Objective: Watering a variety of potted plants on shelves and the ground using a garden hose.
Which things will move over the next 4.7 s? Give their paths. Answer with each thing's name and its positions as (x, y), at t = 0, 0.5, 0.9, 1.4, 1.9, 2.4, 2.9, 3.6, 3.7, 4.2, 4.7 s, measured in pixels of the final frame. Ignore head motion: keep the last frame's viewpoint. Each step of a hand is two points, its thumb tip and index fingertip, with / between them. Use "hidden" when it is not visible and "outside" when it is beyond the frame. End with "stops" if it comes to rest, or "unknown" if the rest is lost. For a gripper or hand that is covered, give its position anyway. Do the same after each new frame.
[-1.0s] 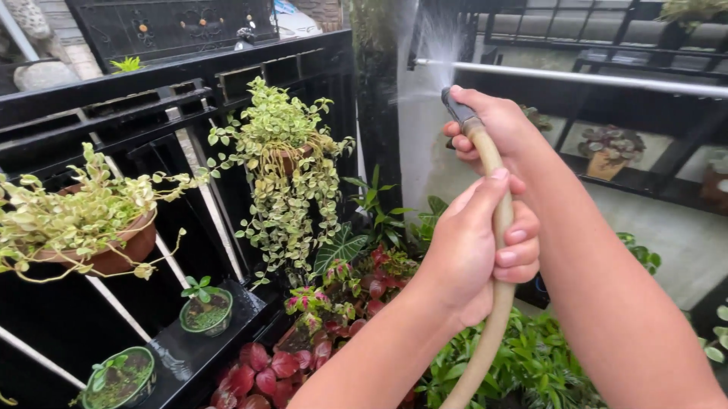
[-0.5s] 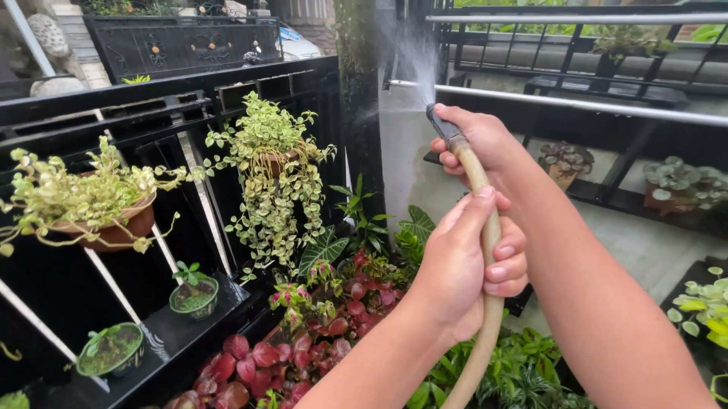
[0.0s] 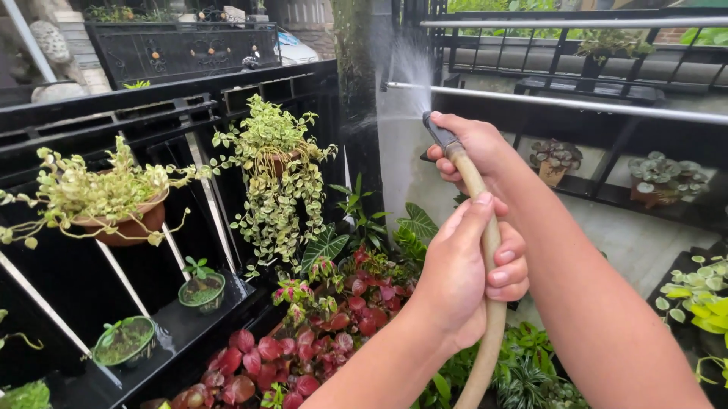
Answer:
beige garden hose with dark nozzle: (488, 225) (414, 196) (387, 191) (374, 193) (370, 191) (368, 191) (381, 185) (471, 107) (473, 94) (426, 140) (406, 160)
left hand: (489, 193)/(501, 213) (407, 165)/(416, 180) (375, 159)/(382, 174) (363, 163)/(368, 176) (356, 162)/(361, 177) (353, 162)/(360, 176) (364, 156)/(368, 168) (419, 30)/(426, 45) (417, 17)/(424, 32) (384, 67)/(386, 73) (374, 88)/(385, 94)
right hand: (431, 113)/(433, 133) (381, 99)/(384, 118) (357, 96)/(363, 114) (347, 97)/(353, 116) (346, 97)/(349, 112) (343, 98)/(348, 111) (350, 93)/(358, 109) (381, 26)/(397, 46) (379, 29)/(394, 50) (357, 53)/(372, 74) (353, 63)/(362, 79)

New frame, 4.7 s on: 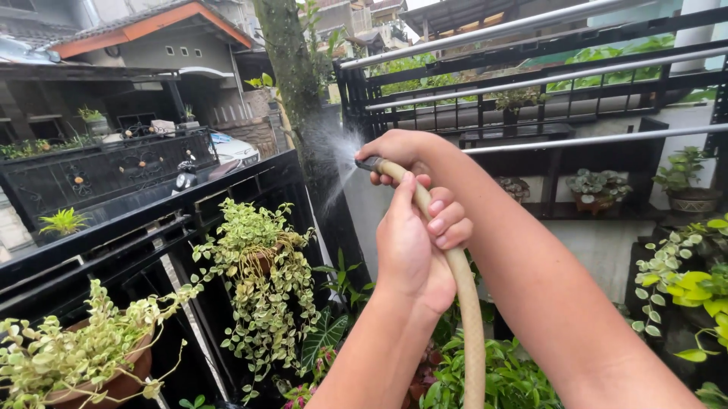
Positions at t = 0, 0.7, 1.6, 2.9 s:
beige garden hose with dark nozzle: (439, 229) (472, 189) (469, 194) (459, 209)
left hand: (411, 175)/(425, 179) (435, 140)/(448, 147) (434, 146)/(446, 149) (422, 159)/(431, 166)
right hand: (357, 155)/(364, 166) (370, 148)/(379, 166) (373, 128)/(382, 142) (362, 136)/(377, 148)

